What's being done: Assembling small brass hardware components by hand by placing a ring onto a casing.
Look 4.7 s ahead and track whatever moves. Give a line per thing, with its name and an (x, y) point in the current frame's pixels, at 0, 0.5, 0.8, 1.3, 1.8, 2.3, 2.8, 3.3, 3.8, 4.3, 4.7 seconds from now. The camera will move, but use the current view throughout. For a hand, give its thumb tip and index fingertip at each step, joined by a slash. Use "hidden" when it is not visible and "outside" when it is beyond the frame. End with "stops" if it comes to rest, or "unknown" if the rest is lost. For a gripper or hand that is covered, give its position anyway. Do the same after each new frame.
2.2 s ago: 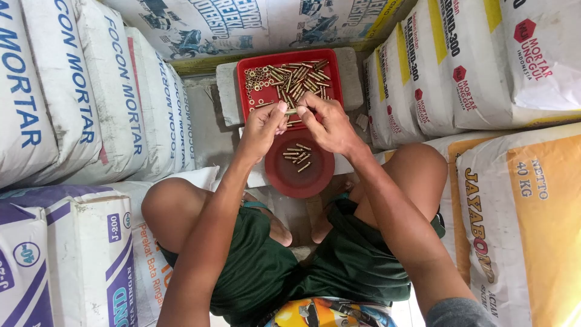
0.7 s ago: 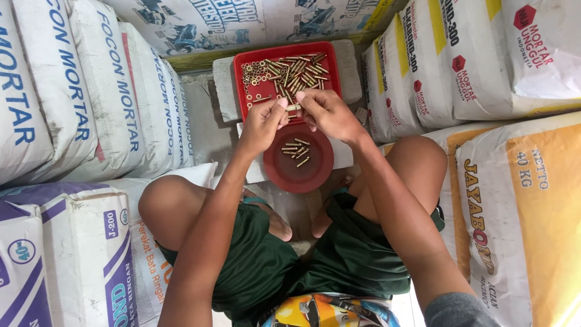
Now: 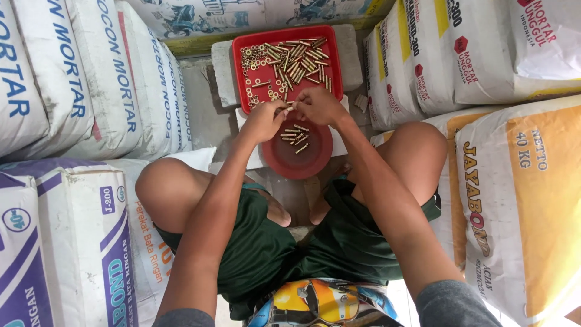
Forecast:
brass casing: hidden (291, 102) (291, 102) (291, 102) (292, 101) (296, 90) (278, 80) (265, 78) (253, 85) hidden hidden
left hand: (285, 113)/(287, 112) (282, 136)/(281, 132) (280, 119)/(280, 118) (284, 101)/(285, 93) (286, 100)/(284, 99) (281, 94)/(281, 90) (269, 78)/(272, 75) (266, 81)/(265, 76) (260, 76)/(260, 90) (275, 87)/(267, 88) (269, 91)/(268, 84)
right hand: (298, 105)/(296, 107) (304, 121)/(306, 122) (312, 97)/(308, 94) (296, 97)/(293, 91) (297, 99)/(296, 99) (301, 89)/(299, 86) (286, 77)/(284, 73) (268, 71)/(270, 70) (279, 87)/(278, 84) (283, 94)/(282, 91) (287, 88)/(288, 86)

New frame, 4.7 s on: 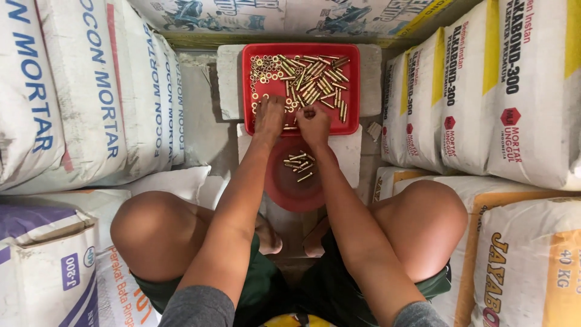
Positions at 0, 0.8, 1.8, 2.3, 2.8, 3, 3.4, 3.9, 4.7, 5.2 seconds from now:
brass casing: hidden hidden (283, 108) (280, 150) (275, 168) (270, 162) (279, 162) (290, 149) (294, 155) (304, 158)
small brass ring: hidden hidden hidden hidden hidden hidden hidden (298, 181) (291, 185) (330, 156)
left hand: (280, 111)/(280, 103) (280, 121)/(275, 112) (285, 106)/(284, 105) (290, 164)/(292, 160) (269, 152)/(278, 165) (260, 145)/(273, 155) (274, 154)/(289, 159) (288, 154)/(307, 161) (292, 157)/(310, 156) (302, 173)/(303, 180)
right hand: (300, 114)/(302, 112) (307, 111)/(307, 109) (325, 100)/(319, 98) (303, 158)/(304, 163) (314, 178)/(305, 184) (297, 203)/(292, 204) (288, 192)/(284, 192) (307, 182)/(301, 184) (298, 189)/(290, 189) (337, 164)/(328, 158)

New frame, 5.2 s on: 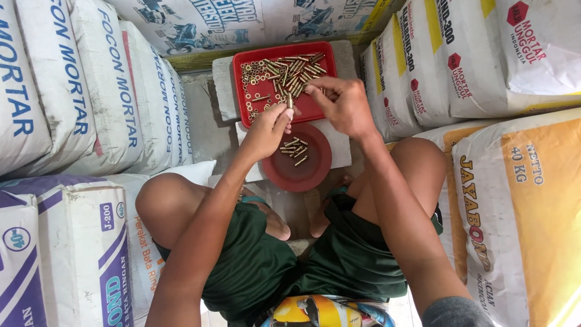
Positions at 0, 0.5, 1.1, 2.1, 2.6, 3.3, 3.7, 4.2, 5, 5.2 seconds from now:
small brass ring: (307, 86) (296, 95) (291, 98) (290, 100) (284, 100) hidden hidden hidden hidden (290, 93)
small brass nut: hidden hidden hidden hidden hidden (289, 90) (287, 97) (290, 103) (285, 101) (293, 92)
left hand: (290, 112)/(292, 120) (291, 115)/(291, 125) (291, 113)/(288, 124) (293, 111)/(293, 118) (286, 112)/(281, 116) (285, 115)/(285, 116) (284, 113)/(283, 116) (282, 119)/(281, 124) (277, 108)/(278, 104) (273, 101)/(280, 91)
right hand: (314, 93)/(305, 88) (306, 101)/(295, 93) (294, 102)/(287, 92) (293, 101)/(292, 92) (320, 98)/(306, 78) (291, 92)/(289, 86) (292, 99)/(286, 91) (297, 105)/(291, 98) (290, 103)/(289, 89) (295, 97)/(295, 84)

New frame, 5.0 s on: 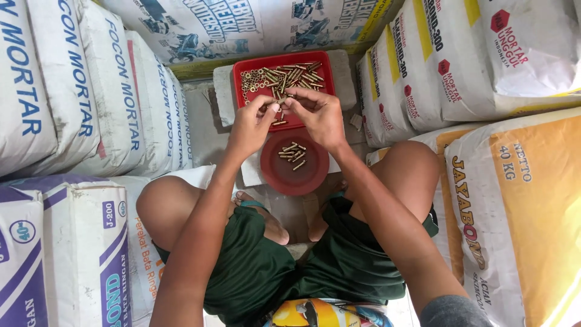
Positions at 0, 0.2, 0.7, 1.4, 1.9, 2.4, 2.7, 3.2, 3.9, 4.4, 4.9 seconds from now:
small brass nut: (284, 101) (292, 92) (292, 89) (292, 89) (297, 93) (299, 96) (300, 92) (300, 95) stops
left hand: (276, 107)/(278, 104) (272, 101)/(280, 92) (274, 96)/(281, 88) (276, 99)/(284, 94) (277, 98)/(284, 89) (277, 101)/(290, 92) (276, 97)/(291, 90) (276, 98)/(290, 91) (276, 99)/(290, 92) (276, 99)/(290, 92) (271, 91)/(286, 89)
right hand: (289, 103)/(288, 90) (294, 97)/(294, 85) (295, 93)/(294, 79) (296, 90)/(296, 79) (299, 97)/(303, 93) (300, 90)/(308, 105) (307, 97)/(301, 86) (306, 100)/(305, 92) (303, 100)/(302, 96) (309, 85)/(309, 105) (300, 107)/(300, 97)

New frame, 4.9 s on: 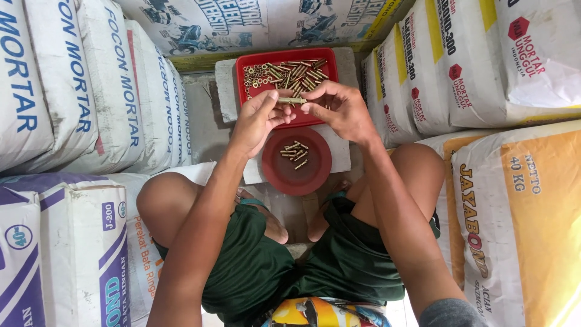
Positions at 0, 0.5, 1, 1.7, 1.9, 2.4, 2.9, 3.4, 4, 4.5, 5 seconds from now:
brass casing: (290, 100) (296, 98) (295, 99) (295, 104) (297, 104) (297, 101) (294, 101) (287, 105) (287, 105) (284, 110) (291, 110)
left hand: (275, 92)/(291, 91) (284, 99)/(288, 93) (282, 101)/(288, 91) (281, 107)/(286, 98) (285, 106)/(290, 98) (288, 108)/(292, 97) (283, 102)/(289, 94) (273, 93)/(283, 113) (278, 100)/(276, 124) (277, 97)/(272, 125) (289, 111)/(280, 128)
right hand: (305, 110)/(305, 99) (311, 90)/(311, 102) (312, 103)/(309, 98) (312, 106)/(309, 110) (314, 101)/(312, 116) (311, 94)/(311, 115) (310, 97)/(309, 113) (300, 113)/(299, 101) (297, 108)/(299, 110) (296, 109)/(295, 114) (298, 102)/(304, 123)

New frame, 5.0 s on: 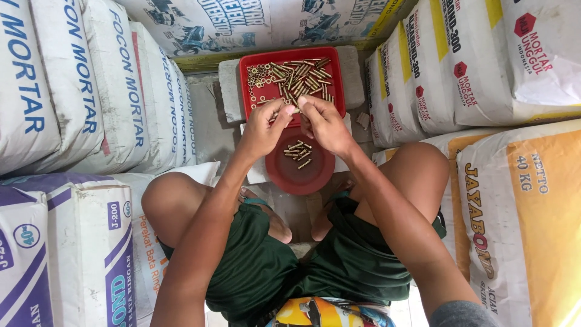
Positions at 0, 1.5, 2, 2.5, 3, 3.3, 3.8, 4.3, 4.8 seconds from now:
brass casing: (294, 109) (294, 147) hidden hidden hidden hidden hidden hidden hidden
brass casing: hidden (287, 116) (287, 116) (287, 116) (288, 117) (289, 103) (283, 80) (272, 94) (269, 94)
thin brass bolt: hidden (275, 117) (276, 118) (277, 118) (278, 119) (280, 103) (279, 86) hidden hidden
left hand: (293, 109)/(284, 127) (284, 155)/(286, 155) (284, 121)/(284, 114) (279, 122)/(281, 113) (281, 122)/(282, 118) (280, 106)/(281, 101) (280, 86)/(281, 78) (277, 101)/(278, 101) (276, 101)/(278, 102)
right hand: (302, 100)/(307, 121) (299, 151)/(303, 155) (300, 116)/(294, 111) (289, 117)/(295, 114) (293, 116)/(289, 114) (294, 103)/(290, 99) (287, 73)/(289, 69) (289, 106)/(286, 99) (286, 105)/(287, 98)

